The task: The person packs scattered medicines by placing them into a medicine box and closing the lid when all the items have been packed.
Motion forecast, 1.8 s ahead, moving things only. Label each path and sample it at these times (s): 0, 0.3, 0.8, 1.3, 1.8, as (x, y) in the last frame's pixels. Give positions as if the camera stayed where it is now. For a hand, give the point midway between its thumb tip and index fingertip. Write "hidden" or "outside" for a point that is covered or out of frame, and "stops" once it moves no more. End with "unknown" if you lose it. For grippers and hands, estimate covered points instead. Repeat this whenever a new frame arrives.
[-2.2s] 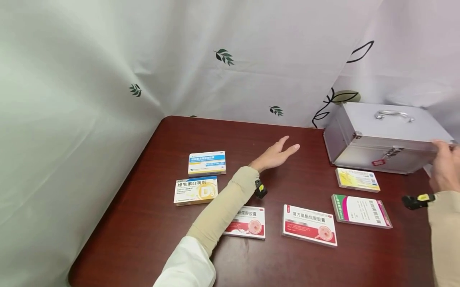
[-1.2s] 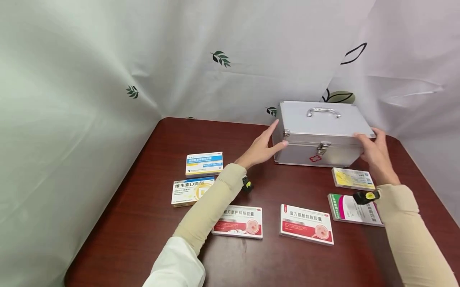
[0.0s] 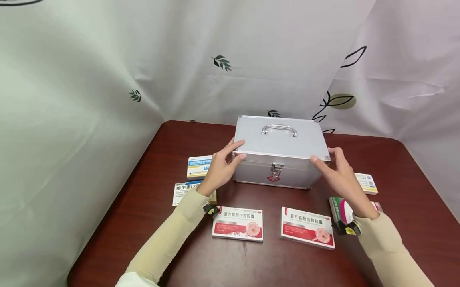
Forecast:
left hand: (241, 149) (240, 154) (235, 152) (235, 155) (232, 155)
right hand: (319, 155) (319, 162) (321, 163) (324, 158) (330, 140)

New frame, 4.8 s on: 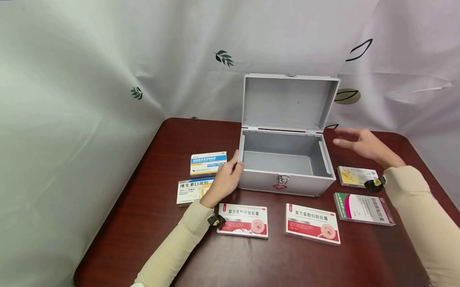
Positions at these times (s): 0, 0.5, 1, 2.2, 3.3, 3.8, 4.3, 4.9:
small yellow and white medicine box: (358, 178) (358, 178) (358, 177) (358, 177) hidden (356, 152) (337, 147) (284, 151)
right hand: (336, 135) (346, 169) (346, 178) (345, 177) unknown

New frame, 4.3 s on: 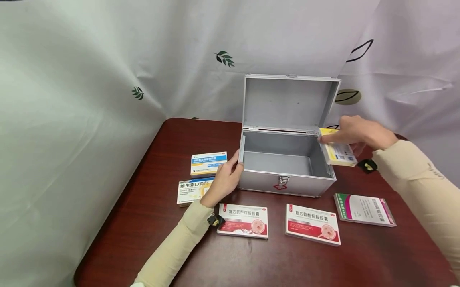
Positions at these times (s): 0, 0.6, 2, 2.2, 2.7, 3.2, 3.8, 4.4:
small yellow and white medicine box: (337, 147) (285, 151) (254, 162) stops
right hand: (328, 141) (276, 148) (247, 160) (246, 161) (247, 164) (252, 153) (316, 133) (345, 179)

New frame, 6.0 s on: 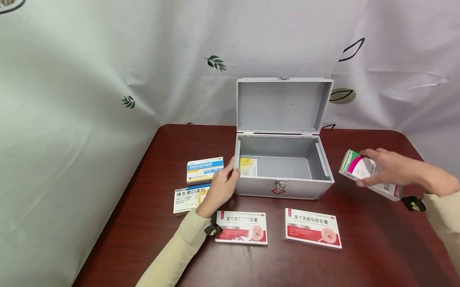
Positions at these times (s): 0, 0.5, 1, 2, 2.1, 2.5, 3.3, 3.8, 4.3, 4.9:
white, green and magenta medicine box: (371, 175) (350, 151) (311, 149) (269, 165) stops
right hand: (359, 169) (339, 145) (299, 147) (258, 162) (259, 161) (259, 164) (260, 171) (268, 156) (290, 166) (298, 222)

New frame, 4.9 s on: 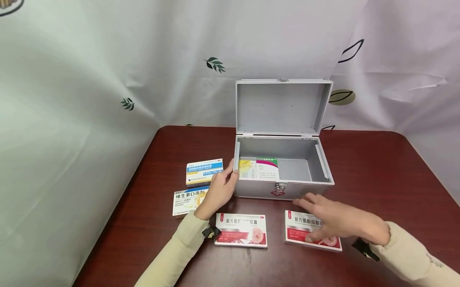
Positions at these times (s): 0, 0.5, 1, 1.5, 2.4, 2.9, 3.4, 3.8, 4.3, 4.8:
red and white capsule box: (313, 230) (314, 230) (320, 211) (311, 164) (297, 165) (294, 169) (291, 170) (291, 170) stops
right hand: (298, 224) (299, 232) (304, 213) (297, 162) (285, 162) (282, 166) (281, 169) (281, 171) (279, 160) (263, 167)

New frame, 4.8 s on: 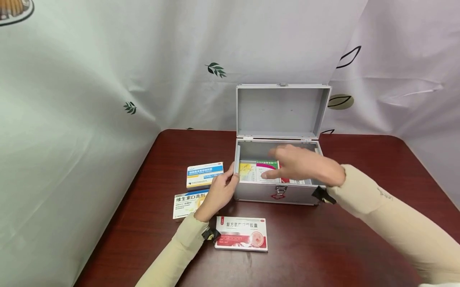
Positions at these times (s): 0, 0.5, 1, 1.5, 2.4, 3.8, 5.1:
red and white capsule box: (242, 234) (242, 234) (241, 234) (251, 231) (275, 161) (253, 169) (252, 170)
right hand: (263, 170) (242, 232) (230, 240) (241, 236) (266, 169) (245, 168) (253, 175)

